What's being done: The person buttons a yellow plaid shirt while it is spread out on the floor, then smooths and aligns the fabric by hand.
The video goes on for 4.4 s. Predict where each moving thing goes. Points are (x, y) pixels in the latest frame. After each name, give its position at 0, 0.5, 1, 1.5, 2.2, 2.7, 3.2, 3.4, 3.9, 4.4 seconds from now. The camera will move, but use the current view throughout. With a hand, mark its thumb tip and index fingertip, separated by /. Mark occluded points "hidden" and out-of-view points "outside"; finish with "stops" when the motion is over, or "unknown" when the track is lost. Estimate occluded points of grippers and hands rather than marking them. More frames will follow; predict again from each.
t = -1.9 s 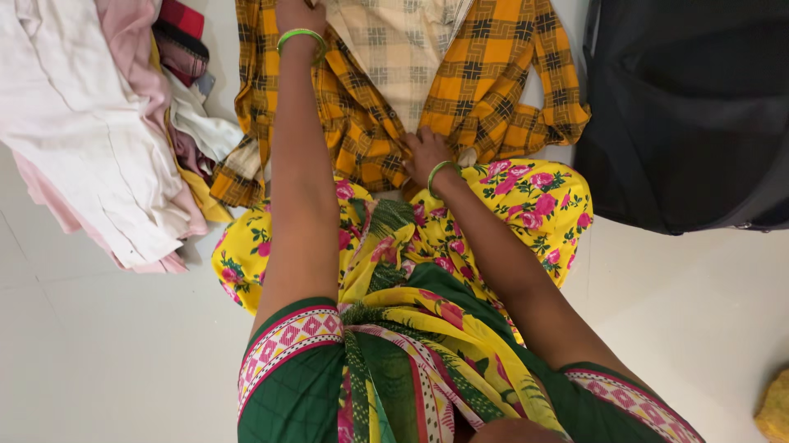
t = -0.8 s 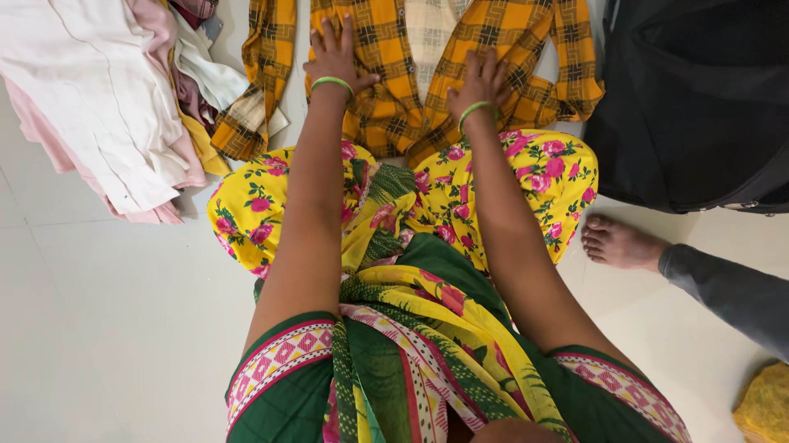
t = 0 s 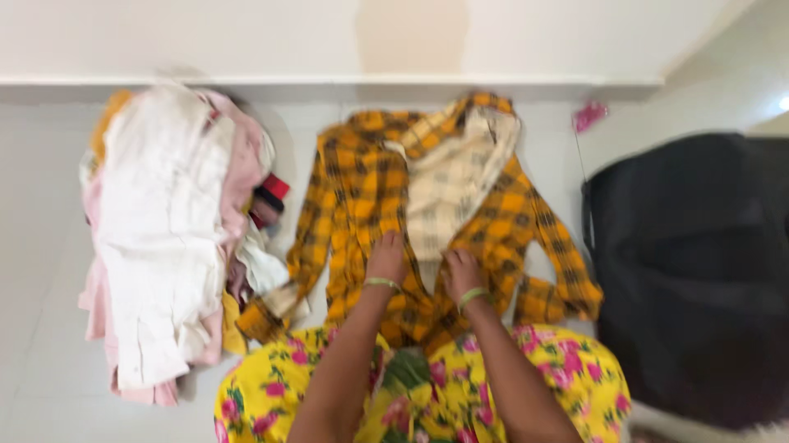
yellow plaid shirt: (417, 219) (415, 204) stops
left hand: (394, 261)/(393, 236) (404, 261)/(406, 250) (410, 258)/(407, 253) (410, 255)/(408, 252) (421, 248)/(418, 245) stops
right hand: (446, 266)/(443, 246) (439, 261)/(434, 255) (436, 255)/(439, 251) (434, 256)/(443, 245) (436, 252)/(444, 236) (431, 253)/(439, 234) (431, 251)/(439, 232) (430, 252)/(437, 233) (432, 248)/(437, 239) (425, 252)/(435, 243)

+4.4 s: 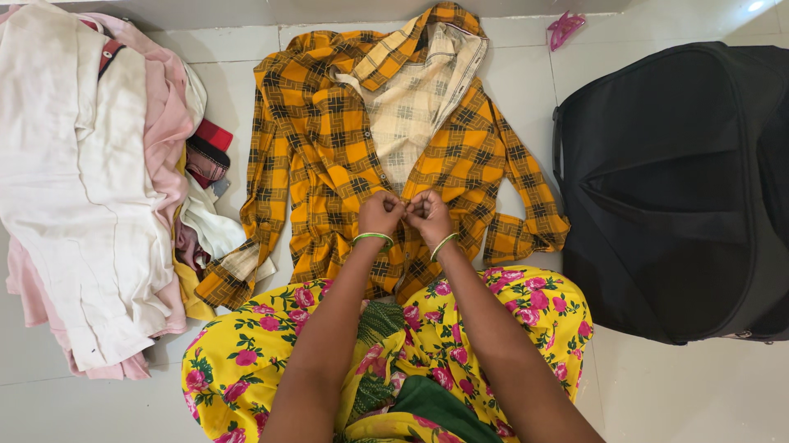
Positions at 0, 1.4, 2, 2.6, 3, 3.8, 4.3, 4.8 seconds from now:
yellow plaid shirt: (387, 158) (389, 157) (388, 159) (388, 159) (389, 165) (384, 177) (385, 172) (387, 168)
left hand: (402, 205)/(396, 204) (401, 208)/(396, 200) (400, 216)/(397, 203) (391, 215)/(391, 196) (396, 235)/(377, 199) (390, 258)/(346, 213) (378, 231)/(370, 212) (373, 215)/(380, 195)
right hand: (404, 213)/(413, 203) (409, 210)/(417, 199) (408, 215)/(414, 203) (415, 220)/(409, 203) (410, 231)/(401, 209) (412, 250)/(433, 197) (413, 215)/(414, 189) (403, 208)/(400, 190)

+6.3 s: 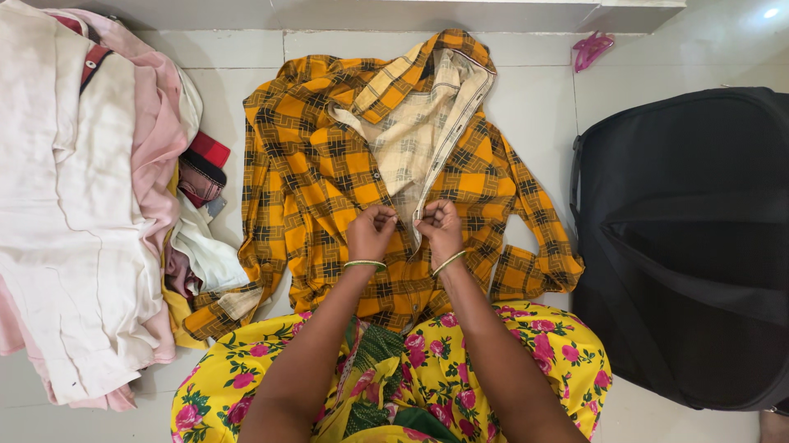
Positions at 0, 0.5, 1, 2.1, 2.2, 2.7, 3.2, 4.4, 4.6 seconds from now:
yellow plaid shirt: (394, 191) (394, 190) (394, 190) (394, 191) (395, 191) (395, 191) (395, 190) (392, 211) (392, 219)
left hand: (395, 218)/(391, 213) (398, 220)/(396, 215) (397, 219)/(397, 214) (398, 220)/(396, 218) (397, 219)/(395, 218) (395, 218)/(387, 208) (397, 220)/(394, 211) (389, 267)/(389, 249) (398, 280)/(389, 264)
right hand: (415, 222)/(427, 208) (407, 224)/(417, 209) (404, 226)/(414, 210) (402, 227)/(413, 221) (402, 228)/(412, 221) (404, 221)/(413, 215) (405, 221)/(415, 215) (406, 255)/(397, 243) (405, 264)/(399, 248)

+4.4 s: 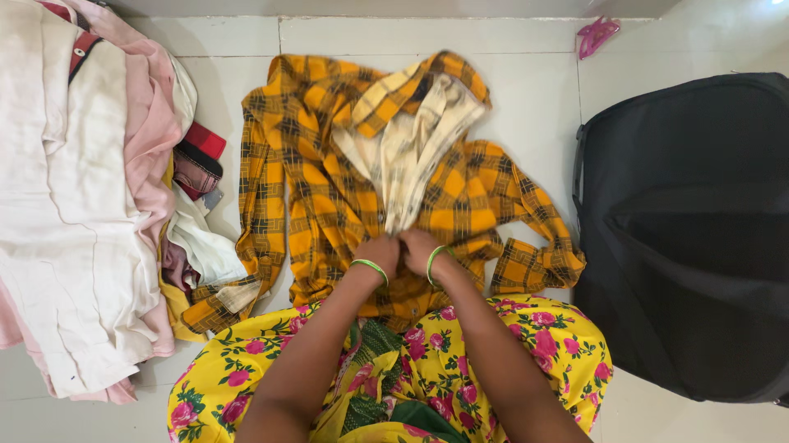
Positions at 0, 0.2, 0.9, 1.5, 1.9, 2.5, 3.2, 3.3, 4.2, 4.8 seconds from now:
left hand: (389, 263)/(390, 245) (399, 276)/(390, 260) (382, 226)/(376, 219) (385, 212)/(381, 207) (395, 213)/(392, 209) unknown
right hand: (407, 251)/(398, 239) (405, 260)/(399, 244) (411, 215)/(418, 216) (412, 215)/(421, 213) (401, 221)/(405, 214) (404, 219)/(407, 213) stops

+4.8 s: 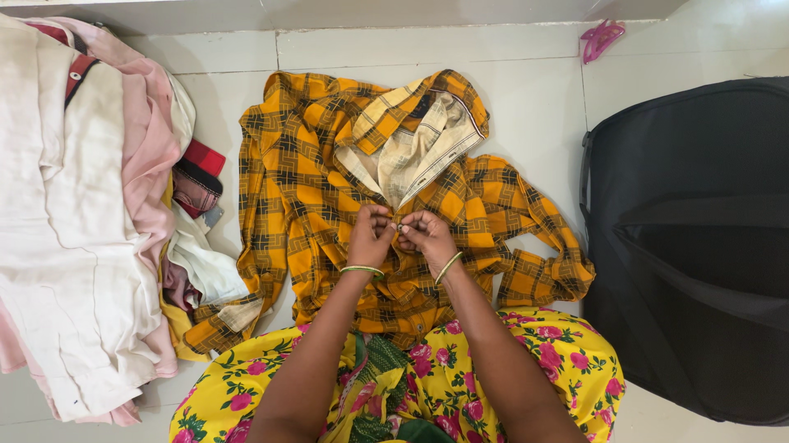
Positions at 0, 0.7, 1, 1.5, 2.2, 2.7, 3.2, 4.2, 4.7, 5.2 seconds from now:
yellow plaid shirt: (392, 218) (395, 223) (393, 234) (385, 252) (384, 247) (386, 242) (379, 243) (388, 230) stops
left hand: (394, 226)/(384, 212) (374, 218)/(367, 200) (359, 247)/(327, 201) (365, 284)/(324, 248) (357, 224)/(355, 209) (353, 149)/(339, 119) (355, 227)/(355, 213) (375, 234)/(374, 224) stops
right hand: (404, 228)/(405, 223) (426, 224)/(424, 213) (428, 257)/(440, 217) (440, 282)/(435, 242) (413, 306)/(386, 264) (413, 312)/(387, 264) (409, 286)/(399, 254) (408, 231)/(409, 226) stops

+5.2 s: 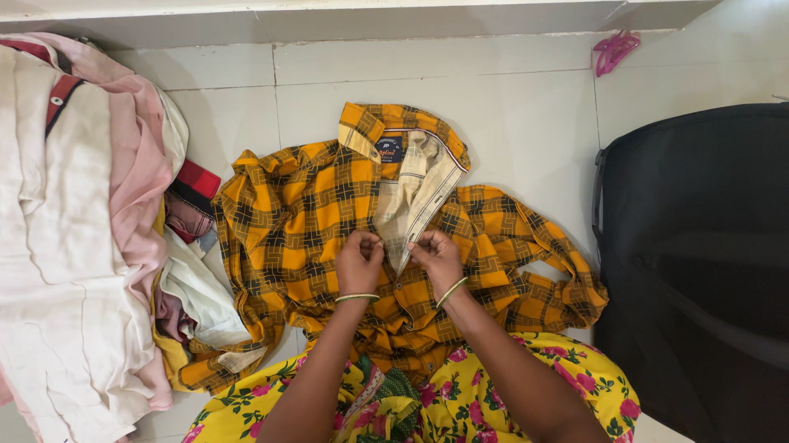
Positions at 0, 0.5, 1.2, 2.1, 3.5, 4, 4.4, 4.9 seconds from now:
right hand: (409, 245)/(415, 242) (402, 252)/(407, 247) (399, 253)/(401, 247) stops

